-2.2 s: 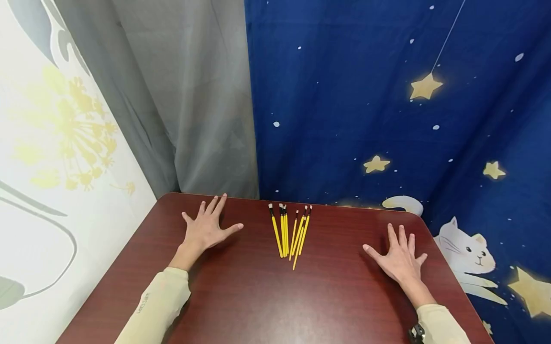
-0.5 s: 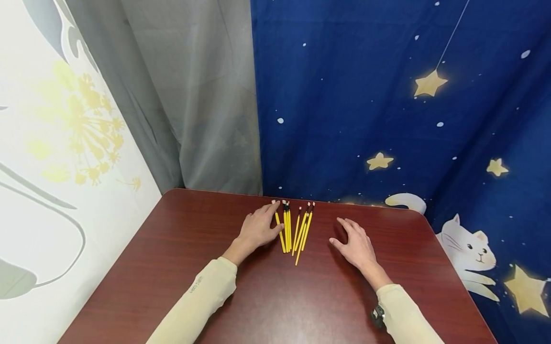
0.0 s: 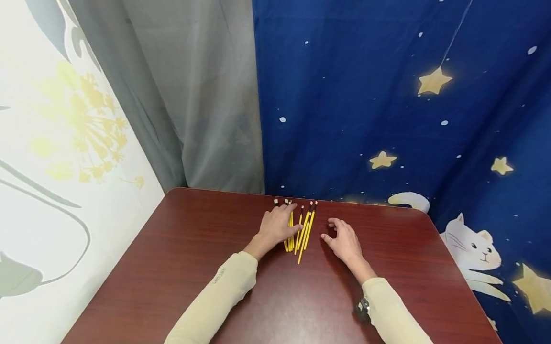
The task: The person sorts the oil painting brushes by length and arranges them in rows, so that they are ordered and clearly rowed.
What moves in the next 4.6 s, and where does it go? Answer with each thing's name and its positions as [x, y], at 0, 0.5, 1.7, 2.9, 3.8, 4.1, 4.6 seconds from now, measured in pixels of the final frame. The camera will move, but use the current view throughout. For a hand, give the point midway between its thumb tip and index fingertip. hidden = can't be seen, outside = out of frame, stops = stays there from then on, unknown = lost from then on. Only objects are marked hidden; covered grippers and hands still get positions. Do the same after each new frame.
long yellow paintbrush: [310, 226] [310, 226] [311, 226] [313, 226] [314, 237] [314, 245] [314, 265]
long yellow paintbrush: [305, 226] [305, 226] [304, 226] [305, 225] [303, 235] [302, 242] [300, 261]
left hand: [294, 216] [298, 225] [300, 223] [302, 221] [297, 235] [296, 244] [294, 264]
right hand: [320, 228] [310, 228] [307, 231] [309, 230] [311, 243] [312, 253] [311, 270]

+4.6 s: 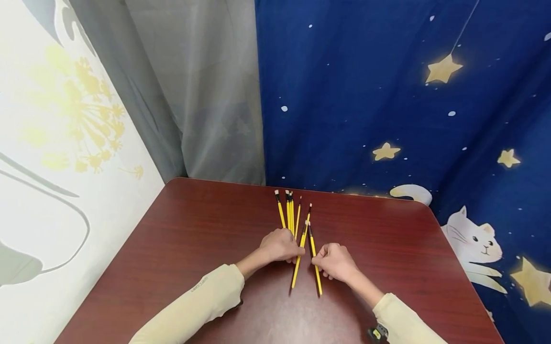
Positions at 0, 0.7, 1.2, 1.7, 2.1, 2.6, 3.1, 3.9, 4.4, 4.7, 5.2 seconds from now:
long yellow paintbrush: [314, 258] [314, 280] [310, 289] [308, 292] stops
long yellow paintbrush: [300, 254] [304, 279] [303, 288] [303, 292] stops
left hand: [295, 257] [297, 285] [295, 290] [293, 294] [297, 291] [295, 266] [296, 230] [294, 219] stops
right hand: [312, 264] [311, 288] [308, 298] [306, 302] [304, 300] [309, 275] [310, 247] [298, 234] stops

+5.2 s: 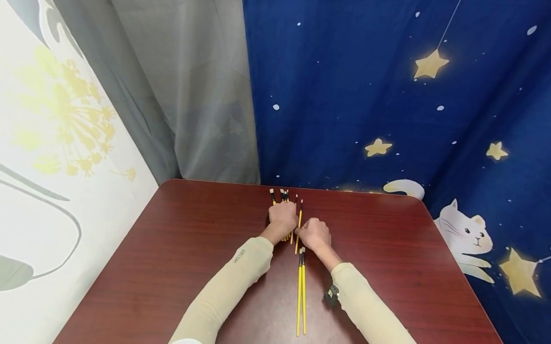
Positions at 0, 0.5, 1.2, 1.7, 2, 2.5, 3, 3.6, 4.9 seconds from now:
thin yellow paintbrush: [294, 219] [301, 214] [315, 210] [323, 212] stops
thin yellow paintbrush: [299, 226] [308, 220] [324, 211] stops
left hand: [289, 218] [296, 216] [310, 214] [316, 215] [318, 213] [318, 212] [319, 212] [312, 209] [276, 207]
right hand: [297, 235] [305, 228] [322, 218] [324, 219] [326, 217] [327, 218] [326, 219] [323, 217] [288, 219]

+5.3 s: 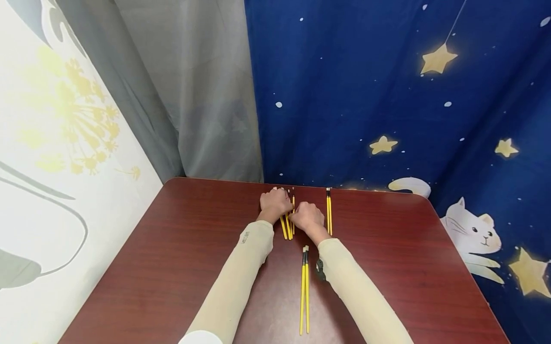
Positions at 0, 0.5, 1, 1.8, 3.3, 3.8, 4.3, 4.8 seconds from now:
thin yellow paintbrush: [294, 211] [296, 211] [297, 210] [327, 208] [335, 212] stops
thin yellow paintbrush: [290, 214] [290, 214] [289, 212] [305, 210] [322, 211] [324, 211] stops
left hand: [283, 206] [284, 206] [283, 206] [298, 204] [316, 205] stops
right hand: [291, 219] [292, 218] [294, 220] [323, 214] [333, 220] stops

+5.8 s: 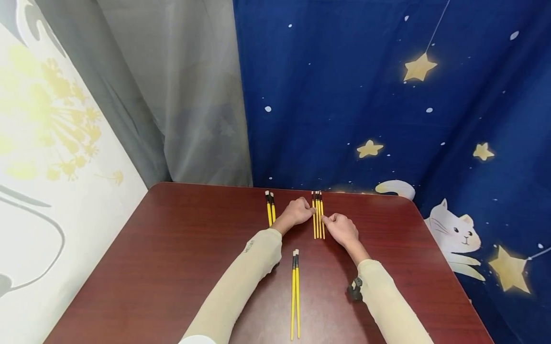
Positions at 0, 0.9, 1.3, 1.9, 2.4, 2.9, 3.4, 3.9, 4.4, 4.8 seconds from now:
wide yellow paintbrush: [269, 217] [269, 217] [269, 217] [269, 217] [270, 217] [270, 217] [269, 218] [261, 214] [257, 212] [256, 211]
wide yellow paintbrush: [274, 218] [274, 218] [274, 218] [274, 218] [275, 219] [275, 219] [276, 219] [271, 215] [262, 213] [261, 212]
left hand: [307, 211] [277, 198] [264, 202] [261, 213] [263, 216] [263, 217] [262, 217] [255, 215] [251, 211] [249, 212]
right hand: [320, 221] [304, 217] [283, 220] [271, 223] [271, 227] [272, 227] [271, 228] [267, 225] [258, 222] [257, 220]

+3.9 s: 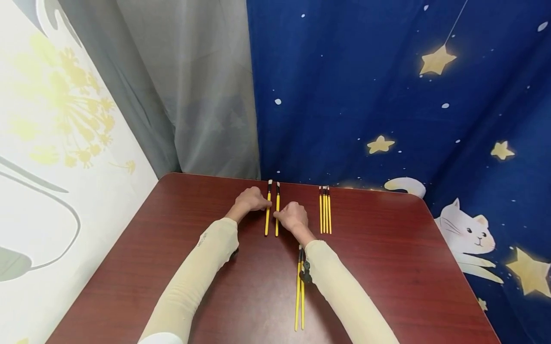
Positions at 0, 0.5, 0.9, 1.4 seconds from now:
right hand: [273, 219] [265, 215] stops

